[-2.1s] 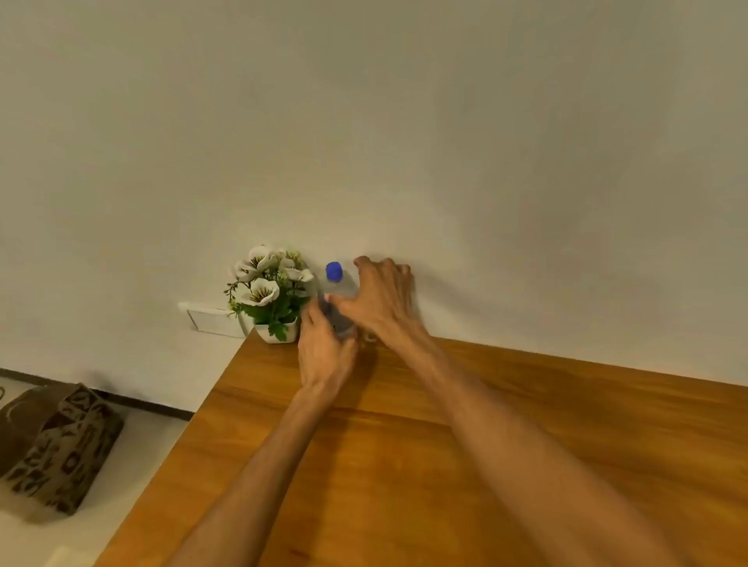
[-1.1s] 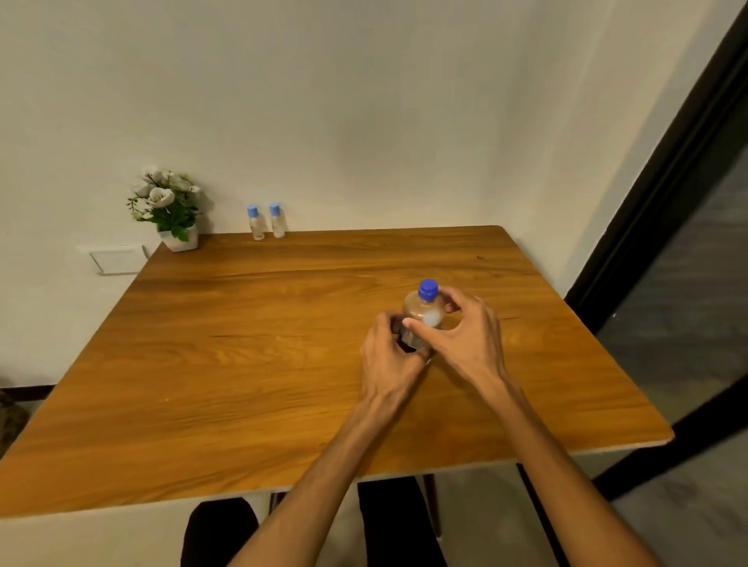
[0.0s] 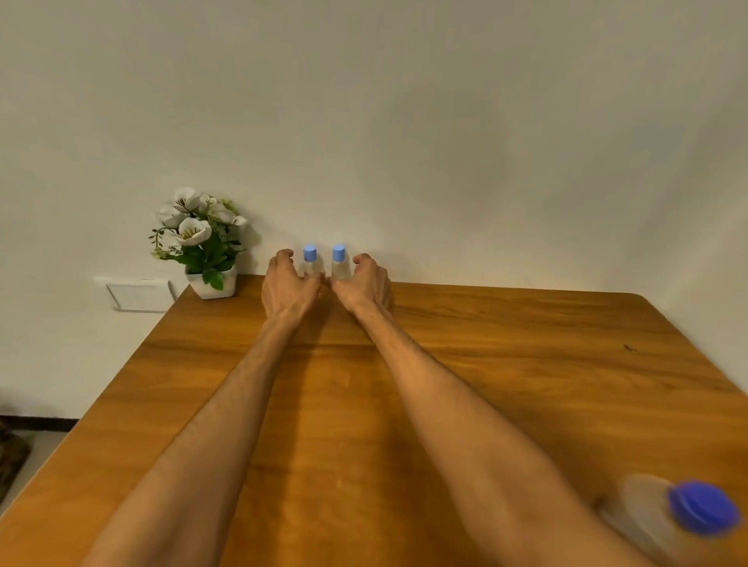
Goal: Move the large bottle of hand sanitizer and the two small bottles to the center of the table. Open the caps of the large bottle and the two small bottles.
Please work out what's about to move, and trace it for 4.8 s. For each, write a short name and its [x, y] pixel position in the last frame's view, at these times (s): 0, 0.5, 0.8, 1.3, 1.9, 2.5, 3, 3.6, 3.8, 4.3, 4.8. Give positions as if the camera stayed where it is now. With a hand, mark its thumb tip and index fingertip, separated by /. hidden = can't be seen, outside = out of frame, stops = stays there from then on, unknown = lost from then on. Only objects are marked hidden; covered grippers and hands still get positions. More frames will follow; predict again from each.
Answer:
large clear sanitizer bottle: [652, 523] [652, 523] [652, 523] [652, 523] outside outside stops
dark blue bottle cap: [702, 509] [702, 509] [702, 509] [702, 509] [685, 436] [567, 530] stops
small clear bottle: [340, 271] [356, 326] [433, 548] outside outside outside outside outside outside outside outside
small clear bottle: [311, 271] [312, 345] [318, 556] [323, 557] [328, 557] [328, 557] [328, 557] [328, 557] [328, 557] outside outside
small light blue cap: [339, 253] [359, 306] [446, 534] outside hidden hidden [467, 558] [474, 534] [468, 522] [470, 540] [470, 540]
small light blue cap: [310, 253] [312, 323] [318, 512] [329, 545] [329, 545] [329, 545] [329, 545] [329, 545] [329, 545] [329, 545] [343, 548]
left hand: [320, 269]/[293, 255] [325, 346]/[312, 341] [337, 535]/[317, 532] outside [730, 449]/[699, 407] outside/[581, 520] [483, 566]/[454, 557] [486, 552]/[465, 515] [473, 544]/[455, 512] outside outside/[354, 528]
right hand: [326, 274]/[353, 265] [351, 329]/[362, 333] [414, 562]/[436, 532] outside outside outside outside outside outside outside outside/[336, 565]

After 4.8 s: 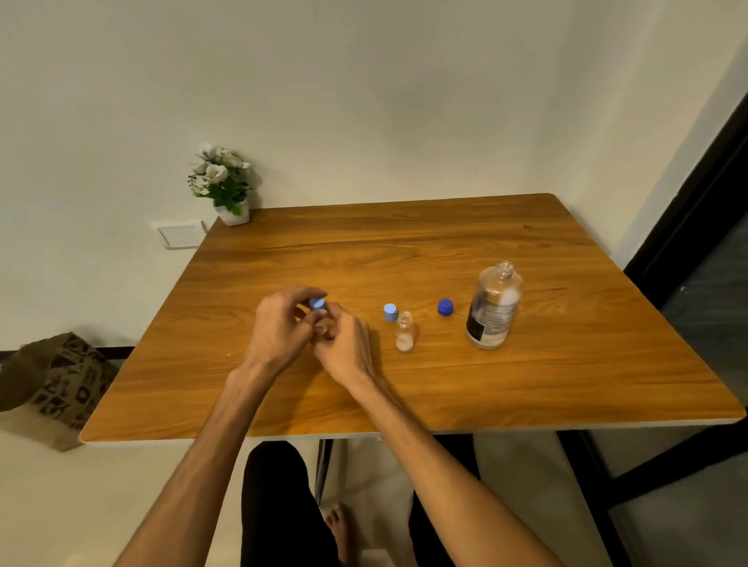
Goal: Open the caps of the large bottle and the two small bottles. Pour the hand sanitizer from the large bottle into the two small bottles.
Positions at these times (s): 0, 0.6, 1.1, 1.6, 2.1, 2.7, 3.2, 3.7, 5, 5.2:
large clear sanitizer bottle: [494, 306] [494, 306] [494, 306] [494, 306] [494, 306] [494, 305] [473, 278] [449, 245] [440, 234] [439, 235]
small clear bottle: [404, 332] [404, 332] [404, 332] [404, 332] [404, 332] [406, 329] [405, 314] [390, 302] [376, 307] [375, 308]
small light blue cap: [318, 304] [318, 311] [307, 297] [302, 326] stops
left hand: [321, 313]/[323, 296] [329, 315]/[333, 303] [324, 289]/[307, 297] [309, 327]/[296, 322] [291, 349]/[279, 323] [414, 336]/[388, 311] [416, 320]/[400, 306] [404, 310]/[384, 293] [393, 316]/[370, 298] [392, 318]/[369, 299]
right hand: [319, 332]/[315, 311] [328, 325]/[325, 320] [324, 336]/[328, 327] [324, 353]/[347, 319] [379, 347]/[388, 329] [470, 313]/[517, 281] [454, 301]/[482, 236] [456, 267]/[444, 204] [448, 256]/[424, 201] [448, 257]/[424, 200]

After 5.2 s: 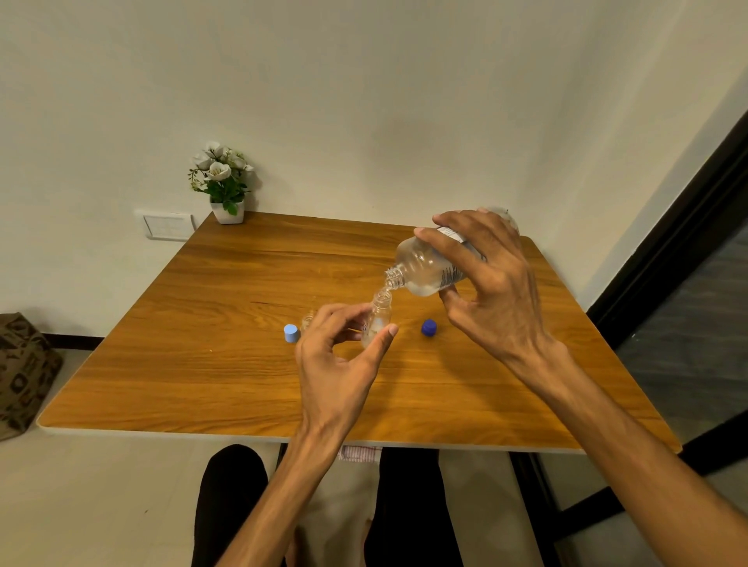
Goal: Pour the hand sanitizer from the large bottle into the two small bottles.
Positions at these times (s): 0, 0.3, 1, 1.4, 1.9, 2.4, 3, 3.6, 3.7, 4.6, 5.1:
large clear sanitizer bottle: [442, 257] [442, 257] [443, 255] [444, 255] [444, 254] [444, 256] [444, 259] [446, 266] [448, 269] [475, 337] [463, 317]
small clear bottle: [376, 317] [377, 319] [378, 321] [378, 321] [378, 322] [379, 322] [381, 323] [386, 324] [388, 325] [420, 344] [417, 344]
left hand: [391, 328]/[371, 307] [390, 330]/[369, 306] [391, 333]/[372, 311] [390, 333]/[371, 313] [390, 334]/[372, 313] [394, 333]/[376, 313] [395, 333]/[377, 315] [399, 334]/[381, 314] [400, 335]/[383, 314] [429, 352]/[416, 335] [349, 339]/[329, 319]
right hand: [447, 278]/[434, 223] [446, 277]/[435, 224] [449, 273]/[436, 223] [449, 272]/[435, 222] [449, 272]/[435, 221] [450, 273]/[437, 224] [451, 277]/[436, 227] [452, 285]/[439, 236] [453, 288]/[440, 238] [447, 353]/[479, 309] [433, 334]/[472, 283]

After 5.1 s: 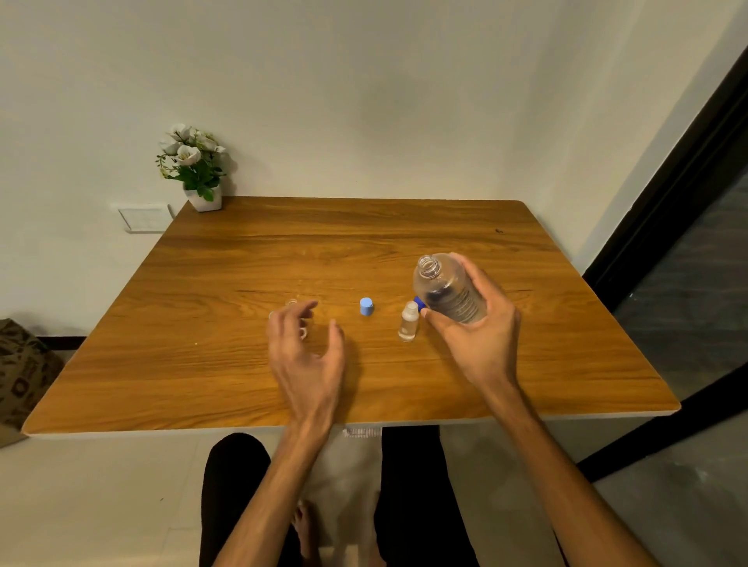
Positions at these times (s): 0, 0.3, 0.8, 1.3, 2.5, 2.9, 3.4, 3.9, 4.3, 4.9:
large clear sanitizer bottle: [450, 291] [422, 271] [397, 243] [391, 227] [386, 220] [383, 219] [384, 214] stops
small clear bottle: [299, 324] [299, 324] [311, 298] [328, 288] [319, 291] [317, 292] [318, 294] stops
left hand: [334, 322]/[312, 303] [314, 317]/[282, 300] [328, 296]/[308, 280] [347, 289]/[324, 267] [338, 289]/[315, 266] [336, 292]/[313, 270] [337, 294]/[314, 271] [338, 296]/[316, 276] stops
right hand: [420, 311]/[458, 255] [398, 298]/[428, 230] [390, 273]/[396, 201] [397, 250]/[385, 187] [396, 239]/[373, 184] [394, 237]/[369, 183] [396, 233]/[371, 181] stops

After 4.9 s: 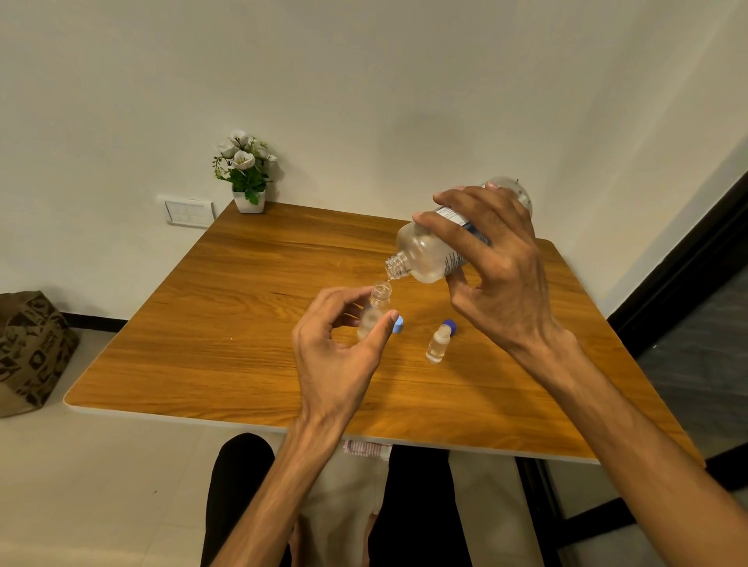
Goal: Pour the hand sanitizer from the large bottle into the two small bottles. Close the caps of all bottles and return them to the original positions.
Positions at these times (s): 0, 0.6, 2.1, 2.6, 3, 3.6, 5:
large clear sanitizer bottle: [445, 238] [444, 238] [442, 239] [439, 242] [439, 244] [456, 279] [524, 344]
small clear bottle: [375, 311] [376, 312] [374, 315] [372, 315] [372, 315] [381, 315] [356, 336]
left hand: [393, 313]/[371, 289] [393, 315]/[373, 291] [391, 317]/[372, 294] [390, 317]/[371, 295] [391, 317]/[371, 295] [397, 320]/[379, 299] [455, 330]/[446, 313]
right hand: [451, 255]/[436, 207] [449, 257]/[432, 209] [449, 254]/[426, 211] [445, 256]/[422, 214] [441, 258]/[422, 216] [448, 309]/[465, 244] [502, 351]/[545, 324]

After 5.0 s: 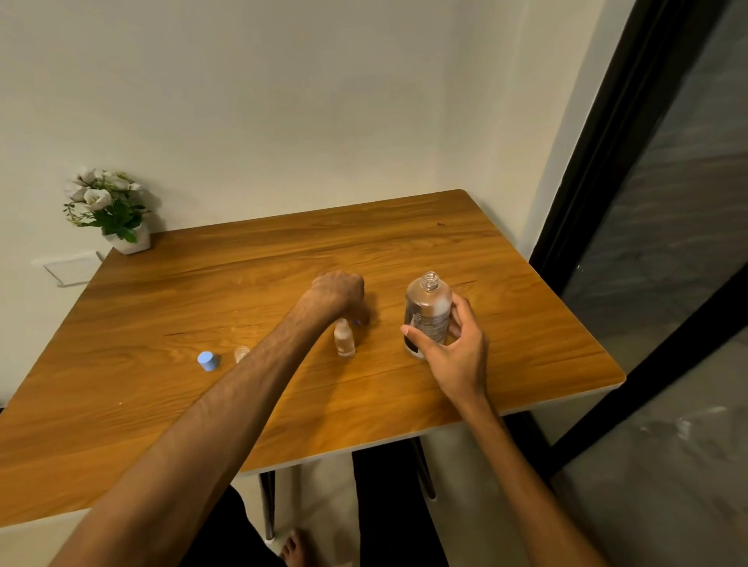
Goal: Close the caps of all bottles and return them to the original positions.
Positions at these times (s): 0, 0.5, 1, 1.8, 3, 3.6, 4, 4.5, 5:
small clear bottle: [344, 338] [344, 338] [344, 338] [344, 338] [344, 338] [349, 342] [357, 345] [359, 346] [351, 349]
small light blue cap: [305, 329] [305, 329] [305, 329] [305, 329] hidden [337, 313] [346, 319] [346, 321] [340, 330]
left hand: [366, 317]/[357, 301] [447, 267]/[431, 264] [440, 275]/[428, 270] [458, 273]/[452, 254] [320, 311]/[318, 289] [349, 312]/[341, 310] [358, 319]/[340, 316] [358, 331]/[354, 322] [332, 335]/[347, 338]
right hand: [404, 329]/[441, 288] [404, 326]/[439, 290] [406, 328]/[443, 287] [403, 328]/[439, 290] [354, 340]/[381, 301] [339, 349]/[347, 328] [346, 352]/[348, 332] [351, 350]/[350, 335] [343, 352]/[348, 333]

